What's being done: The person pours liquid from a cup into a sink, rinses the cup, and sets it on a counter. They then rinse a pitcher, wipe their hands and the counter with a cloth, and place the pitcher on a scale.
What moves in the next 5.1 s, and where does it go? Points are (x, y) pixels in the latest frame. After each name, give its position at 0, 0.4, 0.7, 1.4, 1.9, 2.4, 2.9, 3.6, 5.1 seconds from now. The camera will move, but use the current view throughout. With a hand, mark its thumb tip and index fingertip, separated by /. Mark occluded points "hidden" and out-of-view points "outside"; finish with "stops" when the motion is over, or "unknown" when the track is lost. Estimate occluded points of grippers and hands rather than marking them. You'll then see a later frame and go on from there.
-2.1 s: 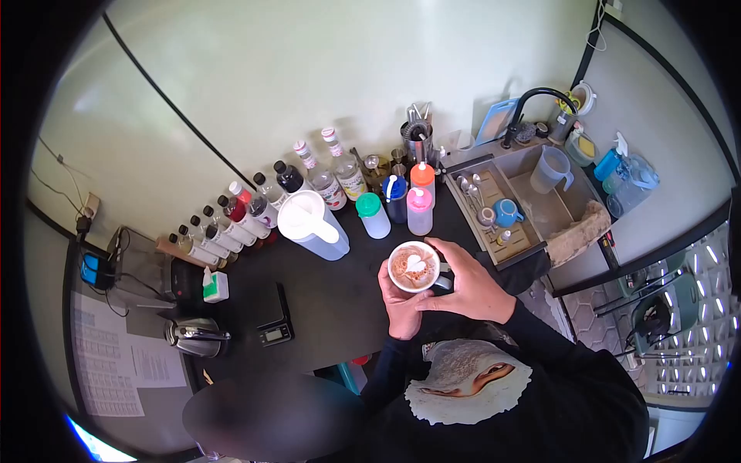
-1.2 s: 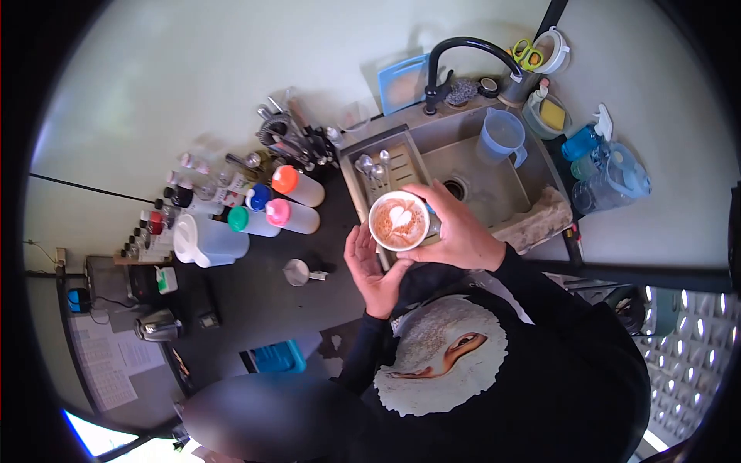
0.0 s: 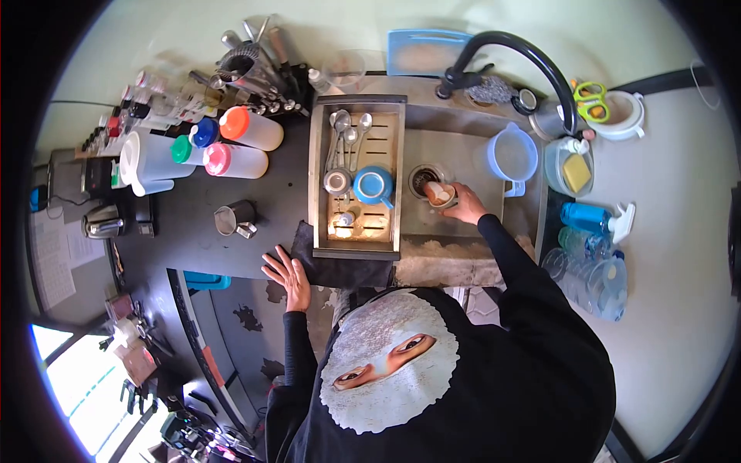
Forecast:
grey ceramic cup with white interior: (441, 194) (442, 199) (435, 190) (456, 186) (462, 186) stops
black gooseneck faucet: (513, 43) (513, 43) (513, 43) (513, 43) (513, 43) (513, 43) (514, 51) (509, 62) (506, 59)
left hand: (294, 262)/(277, 248) (292, 261)/(277, 247) (293, 262)/(279, 247) (292, 260)/(273, 245) (292, 260)/(274, 246) (294, 259)/(275, 245) (428, 168)/(412, 145) (456, 86)/(447, 70) (464, 85)/(448, 71)
right hand: (440, 212)/(449, 182) (432, 196)/(448, 198) (434, 177)/(440, 195) (447, 203)/(468, 175) (502, 104)/(510, 83) (485, 146)/(486, 130) (528, 54)/(516, 62) (530, 49)/(497, 62) (533, 49)/(508, 64)

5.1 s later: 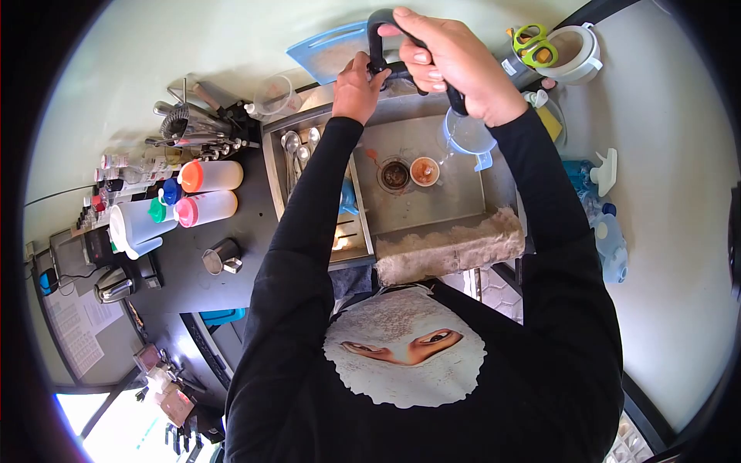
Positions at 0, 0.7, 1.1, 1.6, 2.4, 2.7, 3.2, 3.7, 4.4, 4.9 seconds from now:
grey ceramic cup with white interior: (424, 171) (424, 171) (424, 171) (424, 171) (423, 171) (404, 154) (412, 153) (409, 168) (422, 159) (424, 173)
black gooseneck faucet: (408, 31) (410, 29) (404, 30) (400, 36) (418, 46) stops
left hand: (389, 71)/(369, 64) (391, 78)/(376, 59) (396, 81)/(371, 61) (398, 79)/(373, 63) (361, 214)/(347, 187) (364, 227)/(354, 207) (406, 207)/(406, 197) (401, 206)/(404, 201) (411, 150)/(407, 142) (408, 165)/(403, 157)
right hand: (406, 9)/(391, 36) (400, 10)/(380, 38) (399, 15)/(381, 42) (400, 17)/(378, 43) (422, 187)/(432, 154) (403, 173)/(414, 141) (411, 173)/(422, 140) (413, 161)/(405, 178) (414, 175)/(415, 153) (420, 192)/(425, 161)

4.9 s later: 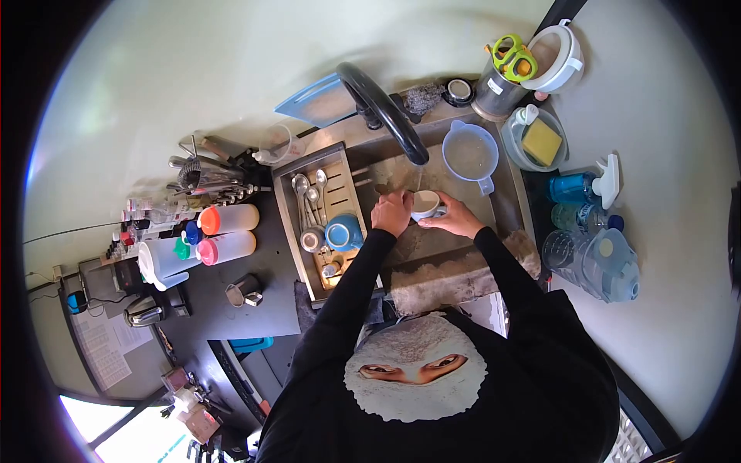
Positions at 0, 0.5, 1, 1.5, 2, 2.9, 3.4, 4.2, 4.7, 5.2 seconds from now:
grey ceramic cup with white interior: (426, 205) (414, 186) (418, 200) (421, 198) (418, 197) (419, 204) (419, 198) (432, 213) (436, 208) (438, 224)
left hand: (412, 198)/(407, 190) (440, 196)/(424, 190) (400, 182)/(398, 184) (407, 181)/(404, 178) (405, 181)/(419, 184) (404, 191)/(402, 195) (408, 195)/(405, 186) (435, 215)/(434, 206) (399, 251)/(395, 246) (381, 282)/(383, 272)
right hand: (425, 224)/(429, 192) (422, 196)/(423, 171) (410, 194)/(421, 195) (416, 188)/(431, 188) (416, 218)/(427, 177) (422, 189)/(413, 206) (414, 201)/(415, 197) (428, 222)/(432, 197) (430, 229)/(446, 192) (433, 239)/(448, 199)

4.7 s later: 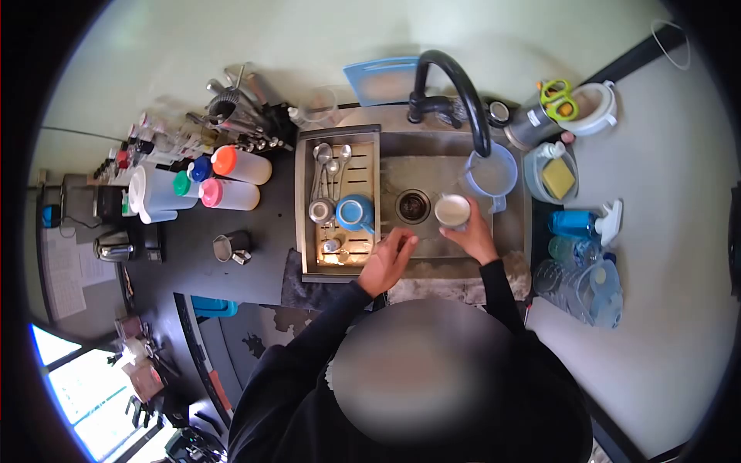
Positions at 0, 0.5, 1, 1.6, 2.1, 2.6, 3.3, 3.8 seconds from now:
grey ceramic cup with white interior: (453, 212) (454, 225) (429, 229) (353, 278) (311, 301) (291, 285) (262, 228) (262, 228)
small yellow-labelled dropper bottle: (331, 247) (331, 247) (331, 247) (331, 247) (331, 247) (328, 241) (323, 234) (337, 249)
left hand: (414, 242)/(409, 237) (391, 268)/(392, 259) (381, 277)/(375, 289) (301, 292)/(294, 283) (294, 301)/(286, 289) (285, 320)/(281, 313) (292, 301)/(289, 293) (322, 268)/(320, 255)
right hand: (441, 231)/(463, 201) (442, 241)/(468, 207) (418, 248)/(442, 213) (353, 297)/(352, 257) (312, 310)/(313, 284) (287, 298)/(293, 268) (320, 256)/(320, 241) (335, 265)/(330, 244)

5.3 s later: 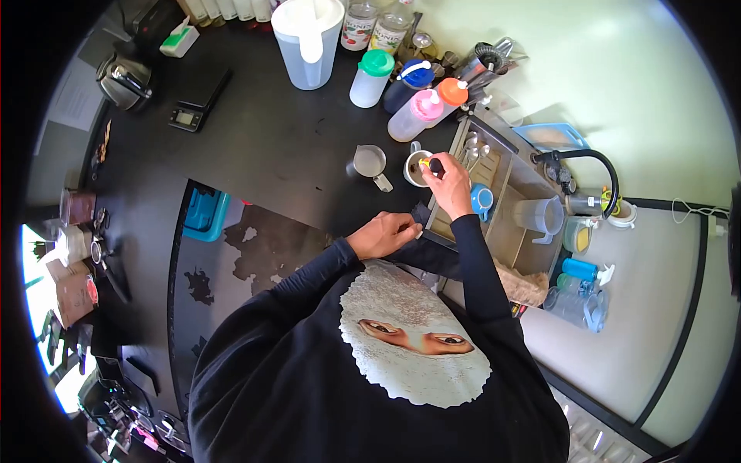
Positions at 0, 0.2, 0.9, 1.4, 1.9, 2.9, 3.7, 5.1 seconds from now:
small steel milk pitcher: (367, 163) (367, 163) (367, 163) (367, 163) (367, 163) (367, 163) (367, 163) (490, 234)
small yellow-labelled dropper bottle: (431, 166) (435, 164) (444, 173) (446, 218) (466, 230) (476, 241) (453, 215) (453, 215)
left hand: (418, 229)/(409, 232) (418, 232)/(409, 235) (423, 232)/(419, 229) (444, 213)/(446, 200) (475, 228)/(466, 222) (481, 244)/(487, 233) (441, 262)/(441, 243) (485, 285)/(482, 267)
right hand: (423, 168)/(432, 164) (429, 166)/(439, 163) (442, 175)/(446, 180) (461, 224)/(452, 214) (472, 240)/(471, 226) (488, 230)/(466, 247) (475, 206)/(468, 199) (496, 215)/(495, 214)

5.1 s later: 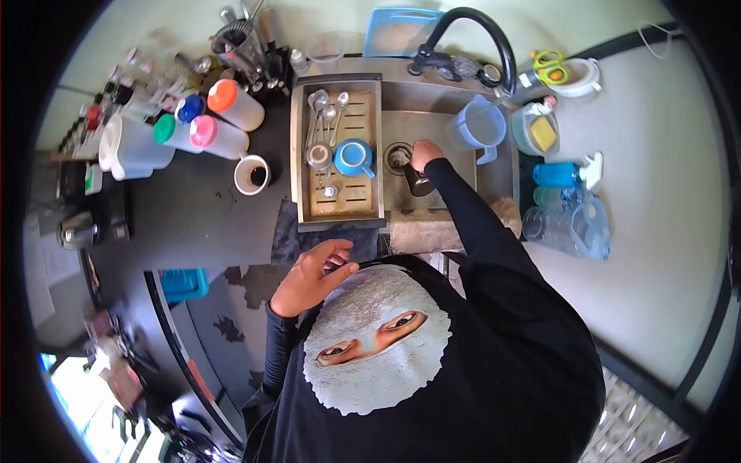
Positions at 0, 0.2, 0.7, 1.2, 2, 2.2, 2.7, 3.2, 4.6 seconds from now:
small steel milk pitcher: (418, 179) (421, 182) (440, 133) (447, 159) (472, 125) (476, 139) (458, 145) (438, 139) (442, 139)
left hand: (353, 269)/(348, 247) (382, 272)/(374, 251) (422, 239)/(416, 222) (440, 171)/(421, 144) (455, 148)/(435, 120) (465, 155)/(446, 133) (470, 153)/(444, 127) (463, 139)/(444, 120) (446, 156)/(446, 144)
right hand: (414, 155)/(416, 154) (404, 157)/(406, 164) (443, 152)/(446, 148) (465, 157)/(458, 156) (478, 149)/(482, 137) (484, 157)/(486, 145) (485, 146)/(469, 143) (434, 150)/(437, 151) (422, 157)/(438, 128)

